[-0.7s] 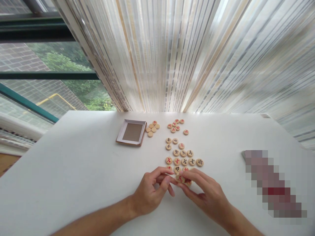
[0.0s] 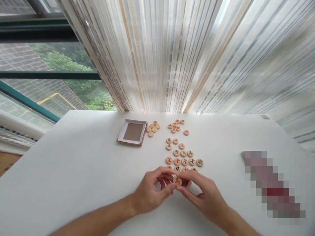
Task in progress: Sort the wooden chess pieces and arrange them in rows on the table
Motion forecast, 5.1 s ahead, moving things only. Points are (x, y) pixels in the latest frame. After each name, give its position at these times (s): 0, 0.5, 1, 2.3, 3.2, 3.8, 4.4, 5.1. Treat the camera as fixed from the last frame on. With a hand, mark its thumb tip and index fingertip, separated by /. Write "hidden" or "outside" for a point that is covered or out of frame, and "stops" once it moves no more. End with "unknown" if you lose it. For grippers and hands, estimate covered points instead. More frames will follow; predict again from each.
wooden chess piece with red horse character: (178, 182) (180, 188) (177, 187) (172, 177) (169, 162) (168, 149) (165, 147) (175, 146)
left hand: (176, 187)/(176, 175) (177, 196)/(179, 187) (176, 193)/(178, 184) (175, 182)/(170, 173) (171, 168)/(169, 158) (169, 155)/(169, 145) (167, 151)/(165, 143) (177, 149)/(176, 142)
right hand: (181, 187)/(176, 177) (178, 189)/(178, 188) (183, 185)/(177, 184) (205, 156)/(202, 154) (206, 150)/(204, 148) (205, 150)/(202, 149) stops

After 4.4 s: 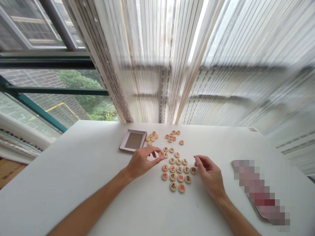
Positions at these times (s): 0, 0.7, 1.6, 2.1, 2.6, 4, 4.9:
wooden chess piece with red horse character: (161, 154) (170, 153) stops
left hand: (163, 158)/(161, 151) (171, 157)/(171, 150) (173, 155)/(172, 154) (167, 157)/(173, 156) (168, 156)/(176, 154) (166, 156)/(176, 154) (159, 182)/(165, 181)
right hand: (196, 158)/(195, 157) (196, 158)/(194, 158) (196, 158)/(194, 159) (194, 160)/(191, 158) (187, 162)/(180, 154) (188, 160)/(180, 154) (179, 189)/(176, 193)

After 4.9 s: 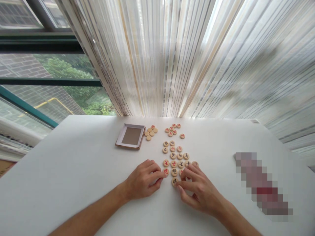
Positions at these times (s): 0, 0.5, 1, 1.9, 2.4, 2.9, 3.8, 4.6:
wooden chess piece with black cannon character: (175, 182) (173, 182) (166, 181) (165, 181) (159, 173) (165, 172) stops
wooden chess piece with red cannon character: (166, 172) (166, 172) (166, 172) (166, 172) (166, 173) (163, 182) stops
left hand: (160, 178)/(166, 177) (171, 197)/(176, 185) (163, 188)/(167, 184) (163, 185)/(167, 180) (158, 178)/(161, 175) (160, 176)/(165, 174) (162, 187)/(167, 180) (162, 183)/(168, 176)
right hand: (181, 185)/(178, 189) (182, 175)/(174, 172) (181, 179)/(173, 178) (181, 177)/(173, 174) (175, 183)/(166, 176) (172, 193)/(163, 187) (183, 178)/(173, 174) (192, 163)/(183, 163)

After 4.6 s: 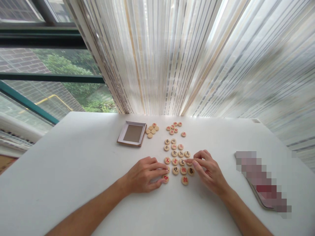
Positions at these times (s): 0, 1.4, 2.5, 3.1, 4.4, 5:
wooden chess piece with red cannon character: (176, 130) (176, 130) (177, 128) (179, 129) (164, 189) (166, 196)
left hand: (163, 180)/(170, 173) (163, 170)/(168, 165) (176, 132)/(176, 133) (179, 132)/(179, 131) (161, 198)/(166, 185) (163, 204)/(172, 191)
right hand: (194, 161)/(185, 161) (196, 158)/(187, 158) (205, 149)/(197, 147) (205, 149)/(197, 149) (183, 187)/(181, 186) (173, 203)/(167, 201)

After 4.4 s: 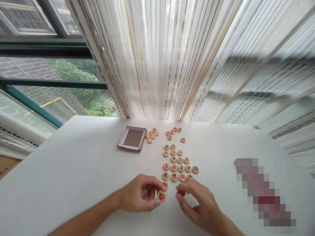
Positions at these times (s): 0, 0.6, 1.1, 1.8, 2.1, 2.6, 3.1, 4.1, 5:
wooden chess piece with red cannon character: (161, 196) (164, 204) (164, 206) (163, 204) (164, 204) (165, 206) (164, 208) (167, 207) (169, 205)
left hand: (158, 206)/(164, 192) (160, 213)/(170, 198) (161, 216)/(169, 200) (161, 212)/(168, 199) (161, 211)/(170, 198) (161, 213)/(167, 201) (160, 217)/(167, 202) (162, 213)/(165, 203) (161, 208)/(162, 203)
right hand: (180, 195)/(178, 193) (171, 211)/(164, 210) (170, 213)/(166, 214) (175, 225)/(172, 226) (172, 216)/(164, 211) (171, 215)/(163, 207) (169, 213)/(168, 205) (172, 213)/(164, 207) (171, 206)/(166, 207)

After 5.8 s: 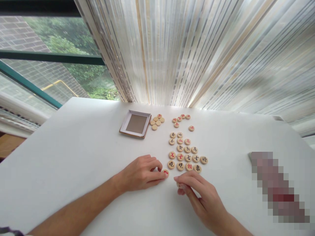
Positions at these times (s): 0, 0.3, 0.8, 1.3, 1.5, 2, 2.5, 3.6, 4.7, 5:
wooden chess piece with red cannon character: (165, 174) (163, 164) stops
wooden chess piece with red cannon character: (179, 185) (179, 181) (177, 181) (176, 183) (174, 185) (173, 189) (173, 190) stops
left hand: (162, 177)/(165, 176) (160, 167)/(164, 166) (160, 167)/(164, 164) (165, 181)/(166, 180) (165, 182)/(165, 180) (170, 196)/(169, 187) (169, 195)/(172, 185) (163, 195)/(172, 189) (168, 199)/(175, 191) (166, 197)/(173, 187)
right hand: (186, 186)/(176, 183) (186, 185)/(176, 178) (184, 185)/(176, 181) (182, 187)/(173, 181) (181, 189)/(171, 185) (177, 190)/(172, 190) (177, 190)/(175, 191) (175, 200)/(173, 196) (172, 193)/(177, 194) (178, 191)/(175, 191)

